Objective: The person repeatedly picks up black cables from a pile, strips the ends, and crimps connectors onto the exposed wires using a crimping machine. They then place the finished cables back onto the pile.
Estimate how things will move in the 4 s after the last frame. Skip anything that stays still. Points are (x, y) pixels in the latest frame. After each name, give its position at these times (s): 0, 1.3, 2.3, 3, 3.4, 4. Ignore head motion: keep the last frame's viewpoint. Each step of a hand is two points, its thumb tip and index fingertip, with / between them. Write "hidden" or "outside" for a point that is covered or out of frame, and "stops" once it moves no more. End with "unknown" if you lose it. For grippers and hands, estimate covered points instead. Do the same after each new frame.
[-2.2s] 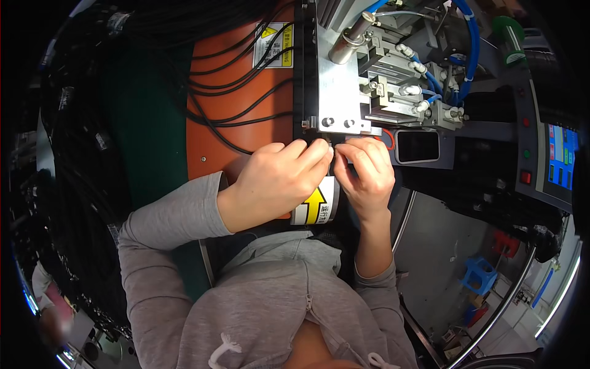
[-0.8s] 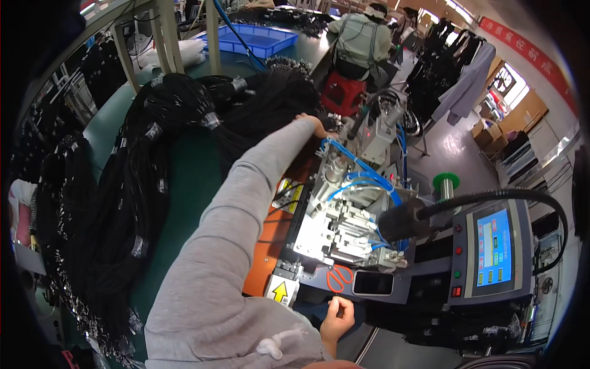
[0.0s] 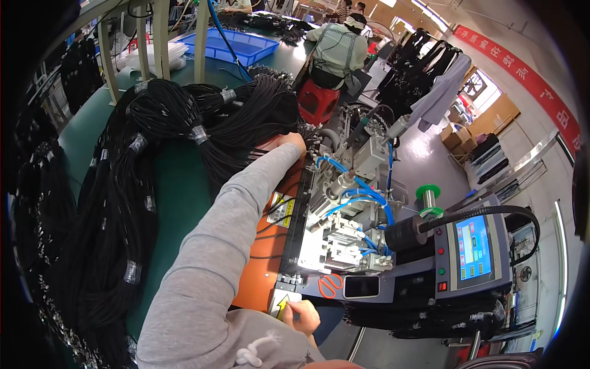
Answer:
black cable bundle with metal connectors: (254, 125) (253, 182) (246, 103) stops
black cable bundle with stripped colored wires: hidden hidden (469, 309) (442, 310) (436, 350) hidden
left hand: (299, 156)/(293, 147) (253, 118)/(259, 120) (271, 24)/(250, 14) (217, 124)/(220, 103) (222, 147)/(228, 130) (375, 313)/(397, 311)
right hand: (285, 303)/(288, 303) (281, 319)/(279, 307) (405, 328)/(405, 327) (416, 290)/(425, 300) (451, 352)/(453, 329) unknown

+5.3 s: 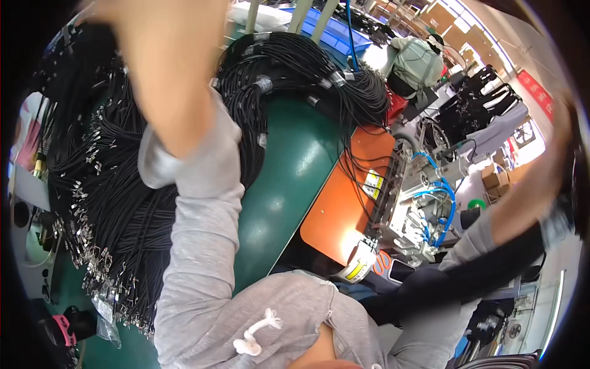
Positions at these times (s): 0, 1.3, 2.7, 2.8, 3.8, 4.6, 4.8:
black cable bundle with stripped colored wires: (539, 235) (354, 143) (342, 143) (333, 145) (370, 158) (378, 70) (370, 60)
right hand: (466, 79)/(446, 55) (331, 193)/(318, 196) (321, 182)/(319, 184) (313, 186)/(310, 187) (364, 203)/(344, 194) (356, 143)/(350, 122) (308, 211)/(302, 203)

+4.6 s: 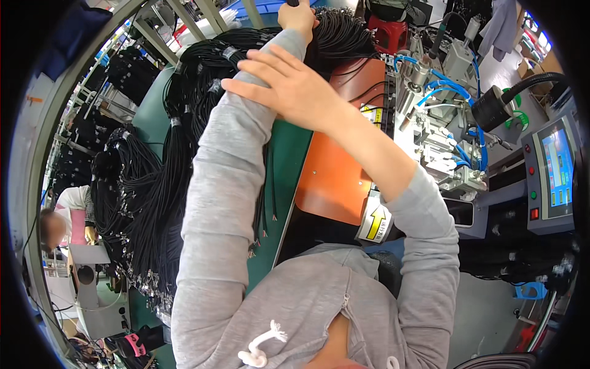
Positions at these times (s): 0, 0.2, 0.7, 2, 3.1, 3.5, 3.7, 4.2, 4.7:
black cable bundle with stripped colored wires: (293, 7) (281, 6) (315, 128) (334, 148) (327, 160) (327, 158) (329, 154) (327, 158) (335, 148)
left hand: outside/(304, 3) outside/(281, 1) (362, 173)/(370, 167) (382, 195)/(389, 183) (377, 200)/(391, 192) (379, 198)/(392, 191) (379, 195)/(390, 189) (372, 195)/(378, 189) (385, 199)/(394, 185)
right hand: (266, 93)/(227, 84) (221, 189)/(192, 188) (387, 208)/(396, 194) (393, 191)/(404, 186) (399, 194)/(401, 194) (397, 195)/(399, 198) (396, 197)/(396, 199) (396, 196)/(400, 197) (399, 202)/(404, 195)

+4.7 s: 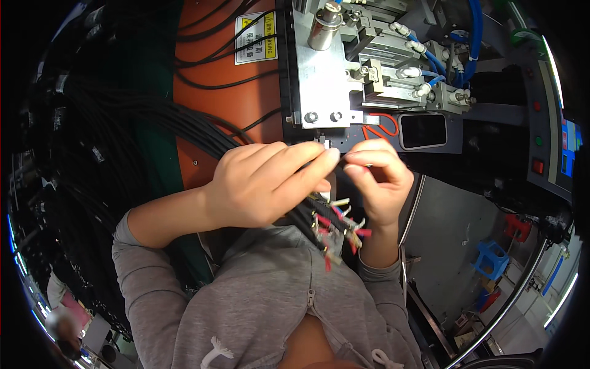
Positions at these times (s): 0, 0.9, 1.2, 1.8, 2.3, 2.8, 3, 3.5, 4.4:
left hand: (314, 176)/(325, 154) (306, 176)/(326, 159) (305, 162)/(325, 148) (306, 158)/(321, 145) (294, 159)/(300, 148) (313, 176)/(328, 156) (317, 179)/(324, 154) (309, 167)/(308, 160) (307, 164)/(326, 148)
right hand: (342, 166)/(347, 155) (347, 168)/(348, 169) (338, 144)/(341, 144) (335, 142)/(337, 144) (335, 156)/(339, 147) (333, 173)/(342, 165) (329, 179)/(359, 164) (325, 158)/(340, 152) (337, 149)/(341, 151)

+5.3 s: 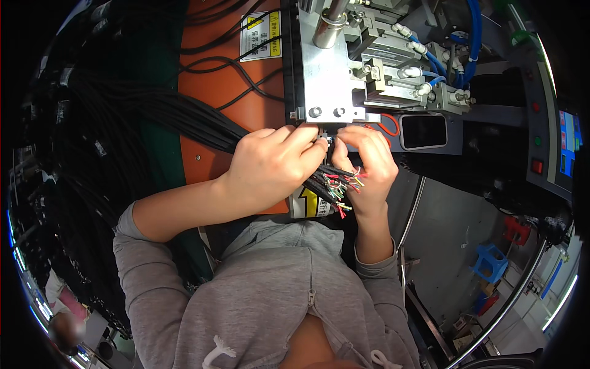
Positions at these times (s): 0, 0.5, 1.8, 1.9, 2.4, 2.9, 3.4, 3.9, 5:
left hand: (309, 155)/(320, 142) (299, 155)/(313, 143) (315, 161)/(314, 149) (313, 161)/(312, 153) (312, 167)/(332, 153) (313, 166)/(332, 152) (309, 159)/(328, 143) (305, 154)/(315, 141) (311, 180)/(325, 155)
right hand: (339, 139)/(345, 133) (338, 138)/(343, 138) (328, 149)/(340, 141) (330, 150)/(344, 145) (342, 158)/(348, 153) (347, 148)/(349, 144) (340, 139)/(344, 142) (338, 140)/(341, 137) (327, 173)/(340, 158)

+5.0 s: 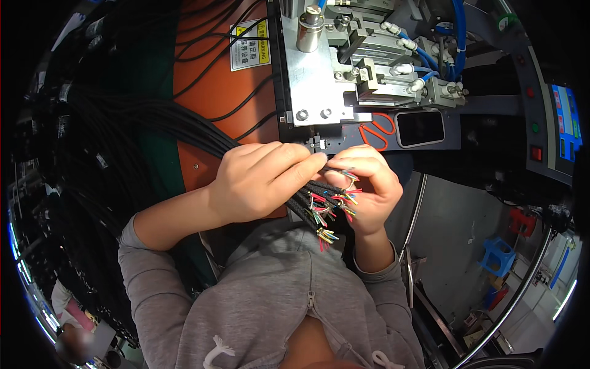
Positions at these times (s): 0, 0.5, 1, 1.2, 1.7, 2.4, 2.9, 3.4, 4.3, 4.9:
left hand: (305, 183)/(317, 157) (304, 170)/(307, 159) (303, 166)/(325, 154) (301, 164)/(320, 148) (302, 158)/(322, 144) (303, 170)/(317, 148) (309, 170)/(302, 162) (304, 174)/(307, 157) (306, 166)/(323, 149) (309, 158)/(317, 147)
right hand: (321, 175)/(332, 159) (324, 156)/(338, 149) (339, 150)/(342, 147) (334, 148)/(336, 148) (332, 143)/(334, 146) (335, 175)/(341, 163) (326, 168)/(329, 156) (320, 165)/(329, 147) (338, 145)/(339, 144) (333, 144)/(336, 146)

